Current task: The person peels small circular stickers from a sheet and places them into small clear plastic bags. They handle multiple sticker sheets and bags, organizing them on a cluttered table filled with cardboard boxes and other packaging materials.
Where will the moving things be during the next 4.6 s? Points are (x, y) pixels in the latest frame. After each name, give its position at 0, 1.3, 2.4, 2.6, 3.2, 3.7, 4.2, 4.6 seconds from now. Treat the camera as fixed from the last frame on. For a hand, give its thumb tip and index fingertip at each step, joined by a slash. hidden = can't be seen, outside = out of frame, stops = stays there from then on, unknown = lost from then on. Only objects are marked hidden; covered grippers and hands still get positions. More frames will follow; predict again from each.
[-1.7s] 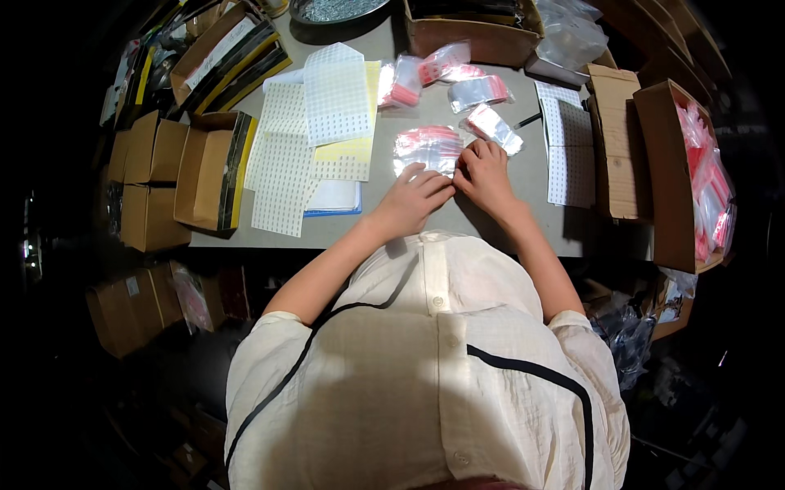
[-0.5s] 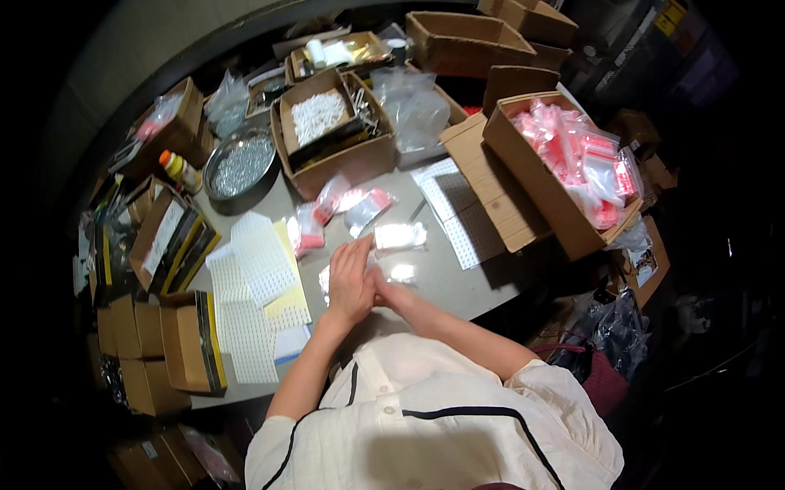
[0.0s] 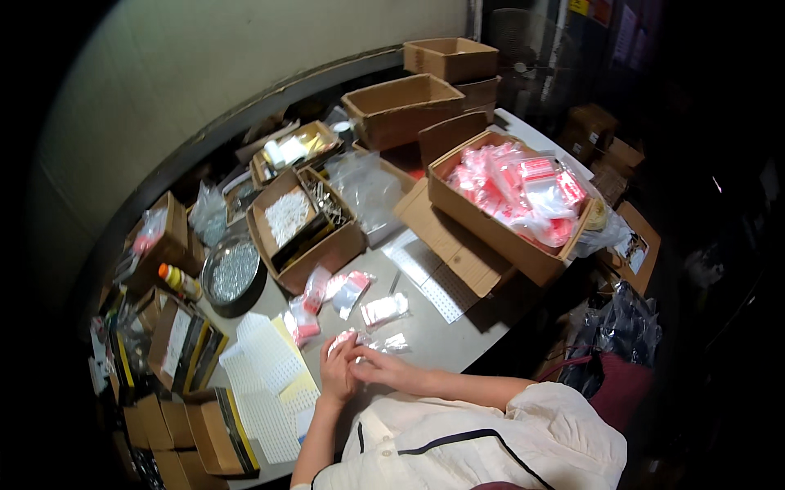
left hand: (357, 359)/(357, 338) (343, 352)/(360, 375) (331, 364)/(360, 369) (315, 374)/(339, 371) (317, 380)/(325, 374) (308, 387)/(309, 379) (284, 376)/(275, 369) (256, 385)/(244, 379)
right hand: (353, 369)/(344, 358) (353, 404)/(345, 400) (372, 372)/(361, 383) (396, 339)/(377, 344) (388, 358)/(384, 354) (418, 316)/(429, 331) (411, 356)/(404, 342) (419, 355)/(411, 345)

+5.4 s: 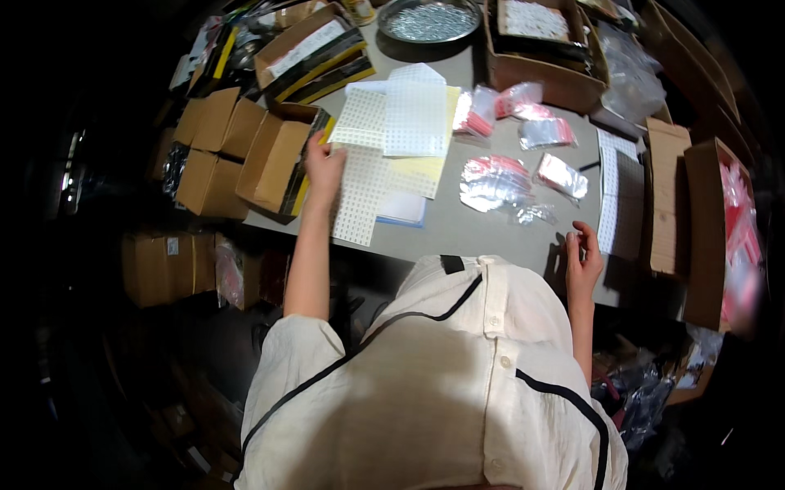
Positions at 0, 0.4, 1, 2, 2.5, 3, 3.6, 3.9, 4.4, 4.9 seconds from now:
white sticker sheet with yellow backing: (356, 196) (390, 215) (508, 230) (493, 260) stops
left hand: (342, 150)/(323, 131) (377, 165)/(385, 131) (503, 176)/(506, 155) (485, 239)/(481, 231) (478, 249)/(483, 239) (480, 246)/(482, 235) (484, 244)/(488, 232) (481, 246)/(491, 236) (476, 249)/(485, 234) (486, 246)/(492, 228)
right hand: (570, 235)/(573, 227) (577, 223)/(578, 208) (539, 232)/(561, 198) (514, 246)/(518, 240) (511, 245)/(510, 245) (530, 219)/(531, 208) (510, 248)/(512, 243) (508, 252)/(509, 249) (532, 206)/(533, 200) (521, 249)/(523, 237)

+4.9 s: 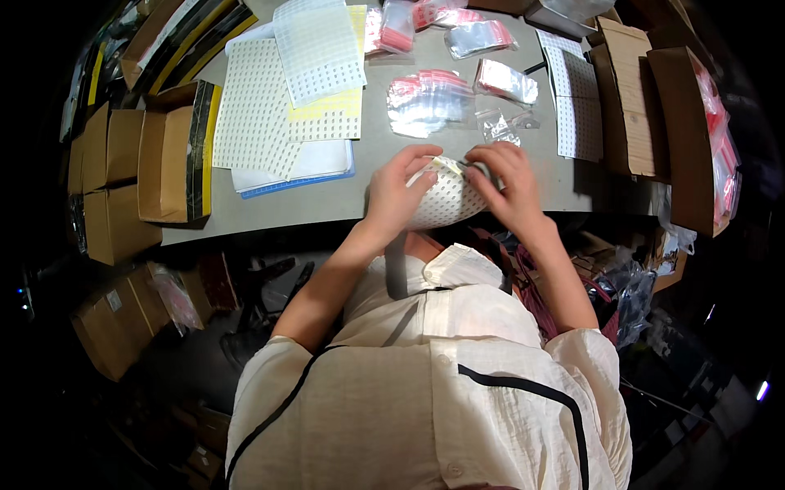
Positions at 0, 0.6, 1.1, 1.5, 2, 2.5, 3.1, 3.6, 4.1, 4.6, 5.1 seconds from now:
white sticker sheet with yellow backing: (443, 195) (441, 199) (441, 191) (441, 193) (442, 197) (439, 196) (436, 191) (452, 199) (487, 204) (477, 190) (477, 212)
left hand: (433, 177)/(435, 154) (432, 180)/(439, 158) (427, 175)/(424, 156) (436, 170)/(439, 162) (441, 171)/(439, 160) (430, 173)/(431, 164) (420, 170)/(421, 160) (433, 182)/(436, 172) (478, 187)/(481, 179) (462, 165)/(461, 155) (466, 192)/(469, 181)
right hand: (477, 171)/(477, 158) (458, 174)/(460, 169) (482, 130)/(478, 120) (464, 163)/(462, 150) (455, 165)/(457, 162) (464, 143)/(467, 140) (508, 127)/(508, 120) (518, 167)/(518, 165) (520, 159)/(520, 156) (522, 167)/(523, 160) (487, 139)/(489, 127)

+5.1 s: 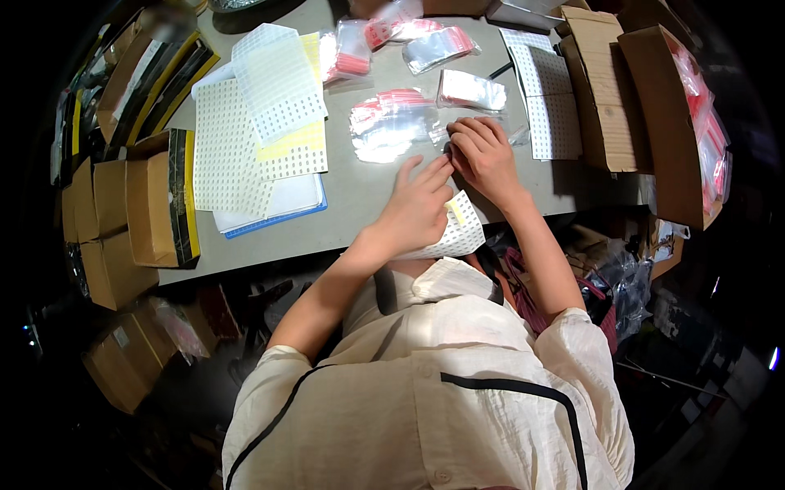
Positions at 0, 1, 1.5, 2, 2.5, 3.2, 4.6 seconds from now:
white sticker sheet with yellow backing: (454, 228) (407, 219) (415, 209) (422, 203) (423, 201) (426, 205) (421, 200)
left hand: (440, 209)/(442, 198) (415, 201)/(424, 195) (416, 195)/(423, 191) (414, 196)/(421, 190) (426, 192)/(435, 190) (425, 196)/(429, 189) (416, 194)/(425, 190)
right hand: (457, 153)/(458, 140) (433, 197)/(433, 181) (437, 185)/(434, 176) (434, 129)/(430, 116) (462, 183)/(460, 170) (452, 169)/(453, 164) (443, 138)/(445, 129)

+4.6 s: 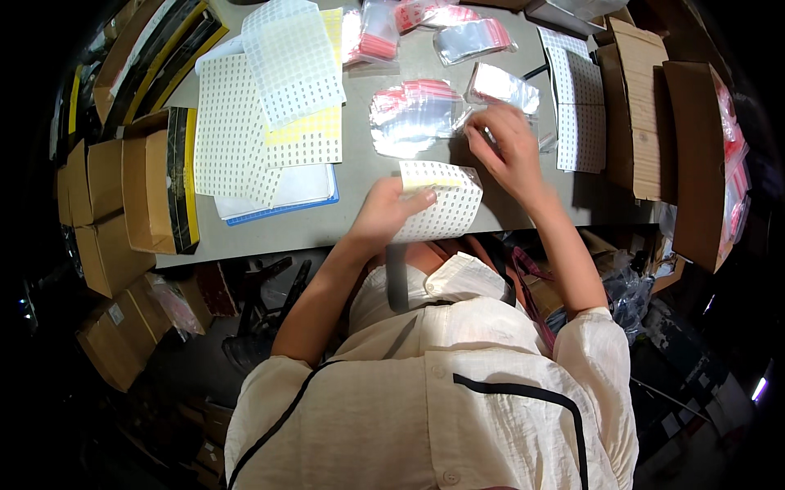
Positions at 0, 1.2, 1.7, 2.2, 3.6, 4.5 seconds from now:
white sticker sheet with yellow backing: (439, 201) (425, 210) (423, 205) (418, 204) (422, 209) (408, 212)
left hand: (435, 195)/(444, 189) (427, 206)/(434, 195) (422, 203)/(429, 188) (415, 201)/(421, 187) (419, 211)/(428, 193) (407, 212)/(418, 195)
right hand: (470, 138)/(474, 129) (463, 200)/(459, 188) (468, 151)/(468, 146) (463, 129)/(458, 115) (470, 138)/(474, 133) (454, 206)/(450, 187)

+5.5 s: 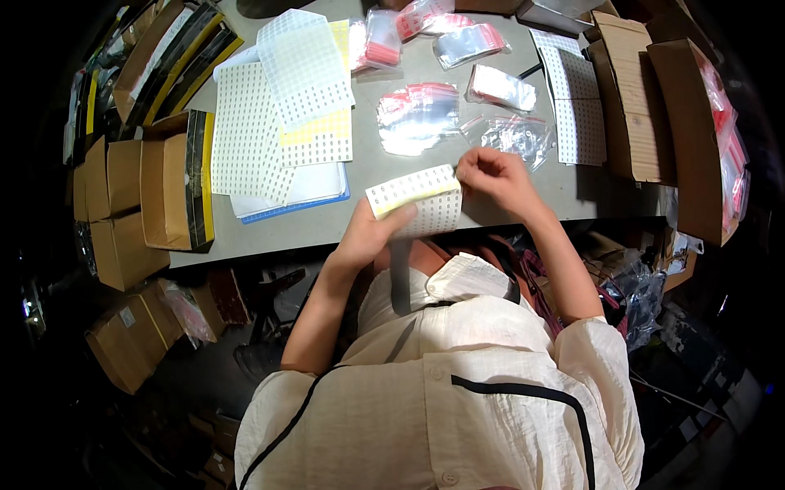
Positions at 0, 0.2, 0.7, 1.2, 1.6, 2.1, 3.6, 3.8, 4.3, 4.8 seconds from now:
white sticker sheet with yellow backing: (418, 202) (416, 203) (412, 205) (423, 204) (419, 206) (427, 208) (434, 201) stops
left hand: (415, 208)/(421, 190) (412, 205)/(419, 187) (408, 209)/(414, 188) (418, 212)/(428, 193) (424, 206)/(433, 190) (432, 206)/(437, 197) (436, 192)/(444, 180) (438, 197)/(445, 186) (434, 193)/(441, 183) (431, 190)/(442, 179)
right hand: (462, 170)/(460, 173) (458, 117)/(462, 112) (505, 153)/(501, 138) (462, 201)/(458, 173) (449, 197)/(445, 180) (455, 191)/(453, 184) (469, 184)/(465, 170) (468, 183)/(468, 176) (473, 129)/(475, 121) (474, 175)/(472, 161)

